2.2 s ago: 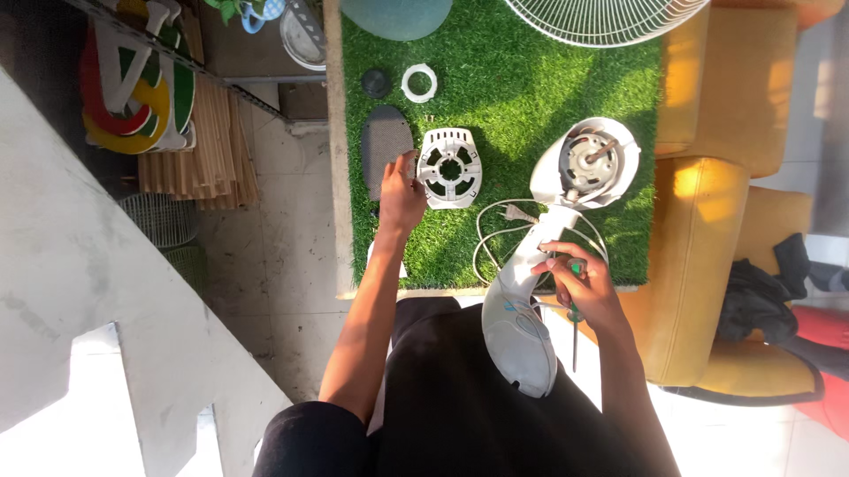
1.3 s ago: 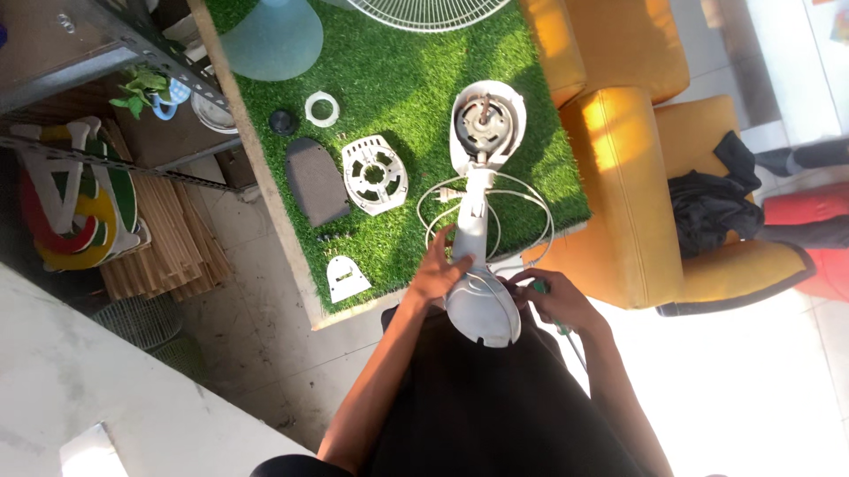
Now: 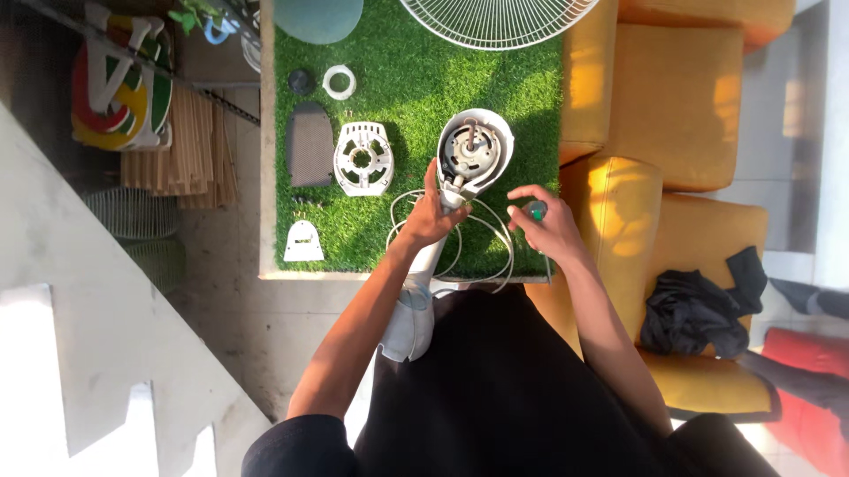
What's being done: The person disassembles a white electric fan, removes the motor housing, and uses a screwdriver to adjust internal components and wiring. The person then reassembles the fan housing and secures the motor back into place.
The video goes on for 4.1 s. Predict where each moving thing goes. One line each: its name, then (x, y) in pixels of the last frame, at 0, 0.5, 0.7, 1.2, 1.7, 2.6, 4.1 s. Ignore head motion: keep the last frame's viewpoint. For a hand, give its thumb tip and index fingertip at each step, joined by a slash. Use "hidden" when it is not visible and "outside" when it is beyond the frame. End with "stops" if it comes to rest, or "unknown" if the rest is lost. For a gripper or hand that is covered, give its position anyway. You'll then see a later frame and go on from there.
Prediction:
white fan body with motor: (432, 238) (445, 235) (446, 237) (444, 246) (441, 252) (436, 256) (426, 275)
white vented motor housing: (476, 148) (482, 148) (481, 152) (482, 163) (478, 168) (473, 176) (487, 185)
green-handled screwdriver: (539, 220) (534, 217) (529, 217) (523, 231) (520, 231) (524, 165) hidden
left hand: (467, 212)/(427, 159) (478, 210)/(454, 199) (477, 208)/(456, 203) (478, 215)/(469, 203) (471, 226)/(465, 211) (466, 234)/(462, 219) (444, 281)/(451, 262)
right hand: (510, 212)/(509, 197) (506, 165)/(511, 151) (502, 176)/(498, 165) (502, 190)/(502, 180) (499, 193)/(499, 178) (497, 156)/(503, 139) (544, 189)/(508, 202)

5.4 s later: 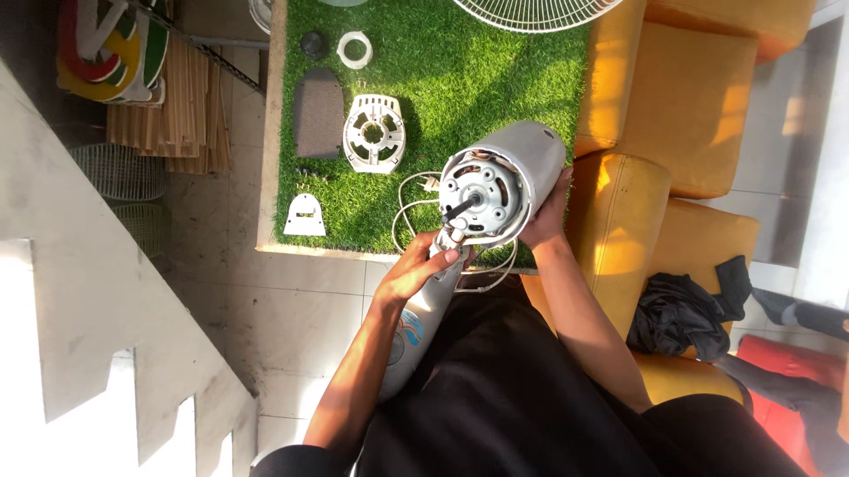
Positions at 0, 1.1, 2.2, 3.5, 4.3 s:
white fan body with motor: (444, 268) (432, 274) (410, 268) (461, 215) (462, 208)
white vented motor housing: (517, 166) (517, 108) (418, 38) (409, 52) (409, 52)
green-handled screwdriver: hidden (539, 179) (449, 29) (548, 266) (536, 273)
left hand: (457, 256)/(469, 252) (440, 276)/(450, 267) (422, 269)/(435, 262) (478, 182)/(479, 196) (477, 156)/(480, 172)
right hand: (575, 170)/(523, 152) (567, 114)/(539, 123) (422, 63)/outside (528, 233)/(521, 224) (510, 253)/(502, 237)

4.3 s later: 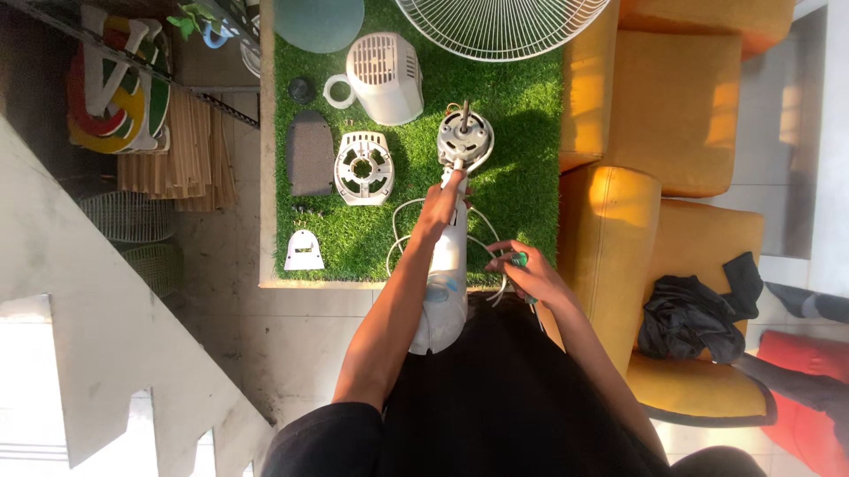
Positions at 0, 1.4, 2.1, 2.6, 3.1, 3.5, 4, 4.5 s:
white fan body with motor: (451, 223) (446, 225) (442, 230) (450, 216) (458, 223) (436, 229) (436, 242) (439, 243)
green-handled screwdriver: (525, 281) (525, 268) (491, 250) (481, 226) (483, 234) (460, 249) (491, 243) (551, 235)
left hand: (459, 172)/(466, 186) (448, 209)/(432, 175) (397, 330)/(409, 285) (441, 345)/(440, 287) (432, 251)/(420, 225) (446, 175)/(402, 159) (437, 195)/(426, 178) (428, 189)/(436, 185)
right hand: (498, 263)/(489, 248) (499, 258)/(493, 246) (463, 249)/(470, 225) (457, 229)/(459, 210) (451, 245)/(462, 227) (430, 260)/(458, 229) (464, 253)/(463, 238) (524, 233)/(532, 175)

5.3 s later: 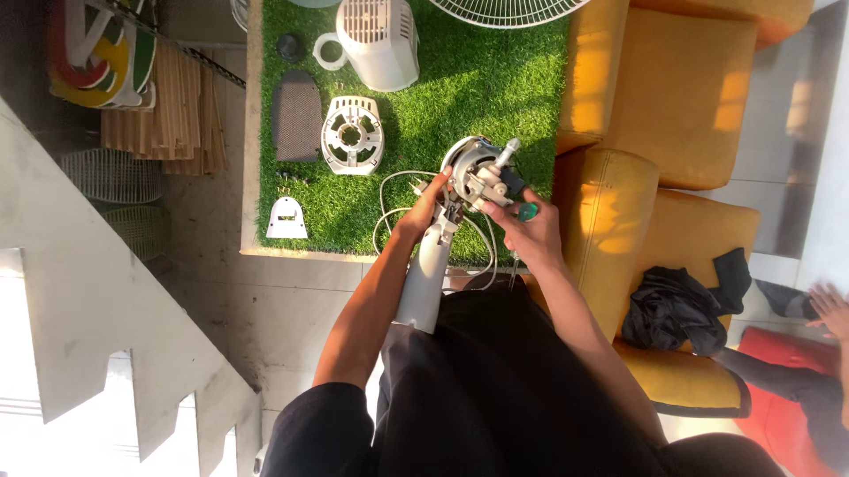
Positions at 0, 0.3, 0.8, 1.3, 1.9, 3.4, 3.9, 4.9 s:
white fan body with motor: (440, 232) (440, 232) (432, 237) (404, 222) (401, 208) (406, 190) (400, 202) (461, 157)
green-handled screwdriver: (523, 223) (520, 224) (508, 229) (476, 227) (497, 224) (544, 113) (490, 87) (565, 211)
left hand: (447, 168)/(466, 194) (444, 174)/(462, 202) (473, 215)/(452, 162) (431, 166)/(431, 136) (426, 152)/(422, 129) (423, 112)/(432, 99) (440, 131)/(436, 101) (574, 189)/(567, 200)
right hand: (485, 206)/(496, 200) (485, 210)/(492, 198) (476, 211)/(485, 199) (454, 210)/(468, 182) (534, 208)/(514, 217) (576, 139)/(567, 123) (477, 116)/(474, 101) (585, 206)/(569, 204)

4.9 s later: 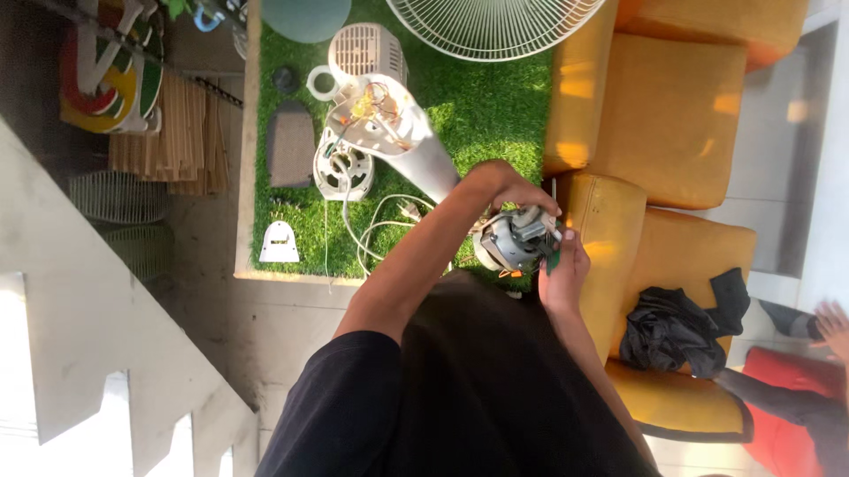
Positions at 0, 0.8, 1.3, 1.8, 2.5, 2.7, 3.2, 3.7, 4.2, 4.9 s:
white fan body with motor: (448, 188) (481, 177) (456, 188) (441, 182) (441, 168) (447, 168) (447, 169) (439, 180) stops
green-handled screwdriver: (553, 238) (566, 242) (539, 238) (529, 238) (551, 303) (549, 303) (546, 296) (523, 306) (502, 310) (504, 311)
left hand: (558, 221)/(555, 228) (568, 233)/(551, 226) (512, 274)/(505, 214) (496, 259)/(482, 193) (511, 230)/(495, 161) (517, 231)/(502, 165) (514, 238)/(505, 172) (497, 257)/(495, 202) (492, 258)/(492, 209) (478, 267)/(491, 216)
right hand: (573, 234)/(557, 232) (566, 254)/(560, 254) (527, 258)/(526, 268) (508, 254)/(514, 259) (558, 346)/(567, 301) (556, 342)/(561, 298) (561, 331)/(557, 295) (538, 319)/(503, 306) (503, 324)/(488, 316) (503, 333)/(498, 309)

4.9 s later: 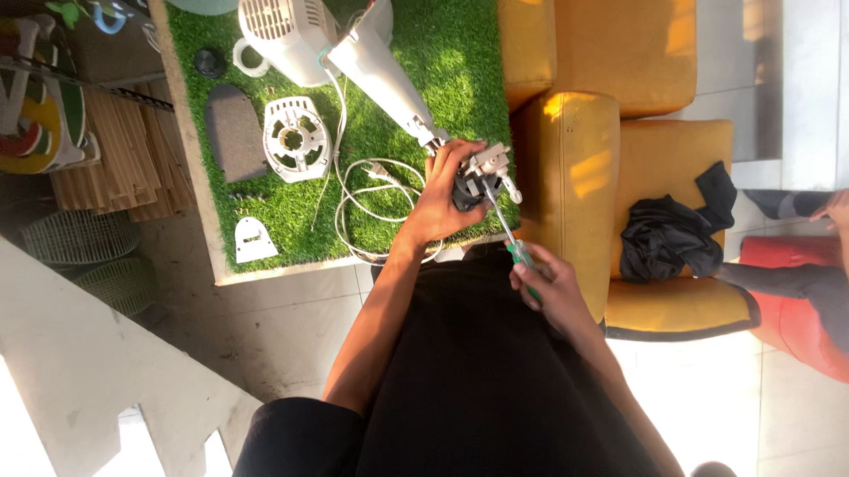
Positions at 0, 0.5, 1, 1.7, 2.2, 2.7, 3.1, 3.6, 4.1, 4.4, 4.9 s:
left hand: (478, 206)/(480, 149) (478, 188)/(481, 151) (471, 185)/(478, 147) (469, 183)/(476, 147) (467, 184)/(474, 147) (468, 190)/(473, 149) (464, 191)/(470, 147) (462, 189)/(469, 149) (466, 182)/(487, 169) (464, 184)/(481, 174) (464, 187)/(481, 176)
right hand: (518, 267)/(508, 247) (537, 258)/(505, 253) (530, 257)/(504, 252) (516, 273)/(522, 249) (509, 272)/(514, 252) (504, 273)/(508, 260) (524, 258)/(513, 245) (503, 275)/(502, 252) (522, 257)/(517, 243) (509, 264)/(512, 236) (514, 260)/(505, 241)

